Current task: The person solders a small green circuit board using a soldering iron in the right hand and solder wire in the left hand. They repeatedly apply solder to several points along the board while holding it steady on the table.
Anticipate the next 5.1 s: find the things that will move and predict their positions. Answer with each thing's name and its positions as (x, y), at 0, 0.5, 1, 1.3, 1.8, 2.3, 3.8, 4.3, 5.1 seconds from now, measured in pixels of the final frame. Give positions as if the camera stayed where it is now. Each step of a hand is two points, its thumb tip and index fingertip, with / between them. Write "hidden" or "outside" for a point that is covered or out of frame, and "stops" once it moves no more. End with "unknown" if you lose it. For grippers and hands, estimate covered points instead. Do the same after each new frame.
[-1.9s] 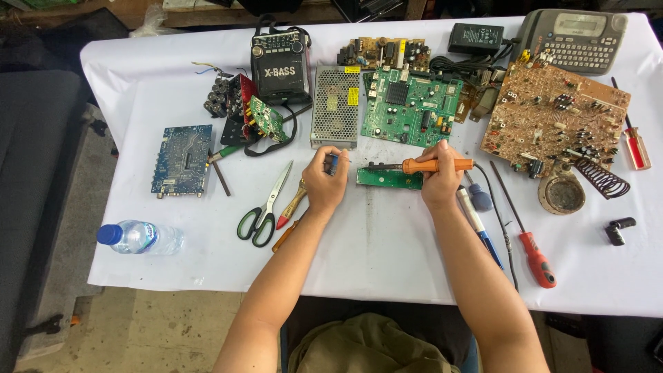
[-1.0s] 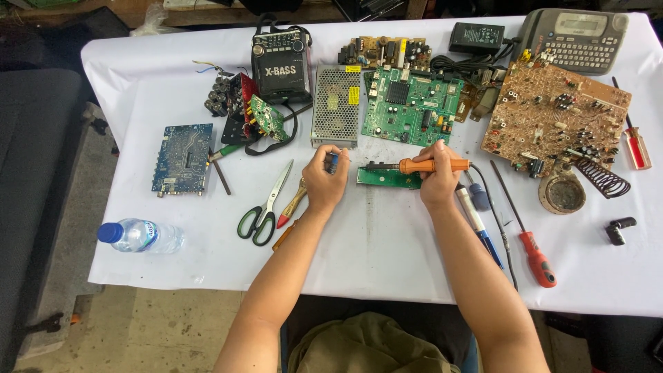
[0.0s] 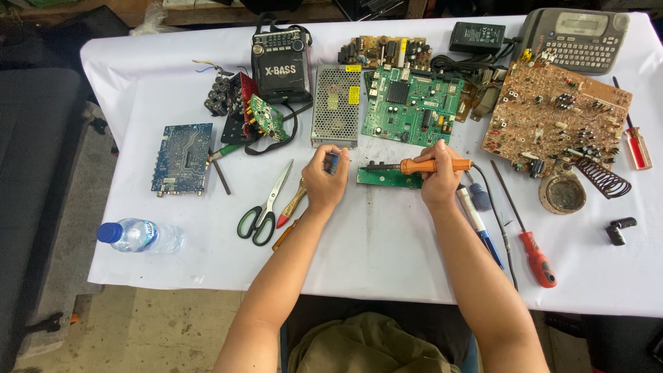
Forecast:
left hand: (344, 152)/(341, 155) (345, 153)/(341, 156) (345, 153)/(342, 156) (345, 153)/(342, 155) (347, 154)/(344, 157) (351, 155)/(347, 158) (354, 156)/(349, 158) stops

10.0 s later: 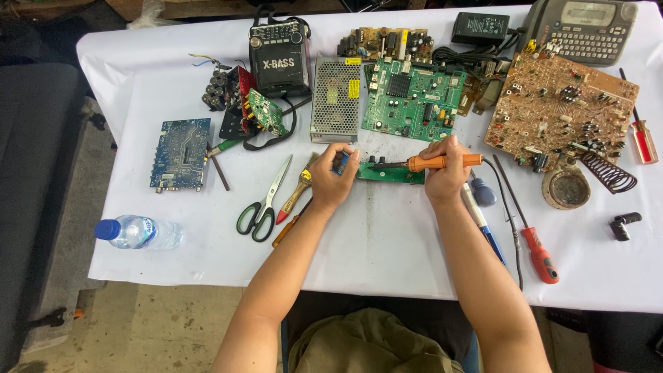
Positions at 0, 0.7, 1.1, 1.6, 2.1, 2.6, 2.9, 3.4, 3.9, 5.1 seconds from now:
orange soldering iron: (429, 163) (442, 160) stops
blue solder wire spool: (340, 162) (347, 165) (351, 167) (351, 167) (350, 166) (359, 164) (360, 163) (358, 159) stops
left hand: (361, 152)/(356, 155) (369, 156)/(365, 158) (373, 158)/(368, 159) (373, 158)/(368, 158) (372, 158)/(368, 158) (377, 161)/(367, 147) (382, 165)/(360, 150) (375, 161)/(355, 143) (372, 164)/(355, 137) (368, 158)/(343, 128)
right hand: (454, 137)/(431, 158) (473, 133)/(449, 156) (473, 134)/(448, 157) (469, 134)/(446, 159) (476, 135)/(452, 157) stops

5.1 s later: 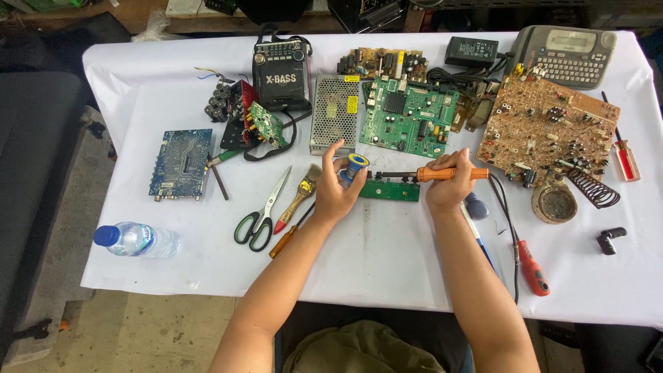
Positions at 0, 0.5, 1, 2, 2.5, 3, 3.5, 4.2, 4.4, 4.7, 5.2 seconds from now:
left hand: (365, 171)/(342, 142) (369, 176)/(348, 145) (370, 176)/(354, 146) (368, 179)/(352, 148) (363, 175)/(348, 146) (362, 173)/(345, 144) (365, 174)/(347, 144) (370, 178)/(367, 163) stops
right hand: (468, 151)/(444, 172) (469, 152)/(444, 172) (471, 151)/(446, 172) (470, 152)/(445, 171) (460, 151)/(435, 167) (466, 150)/(442, 167) (475, 148)/(448, 169) (478, 152)/(447, 170) stops

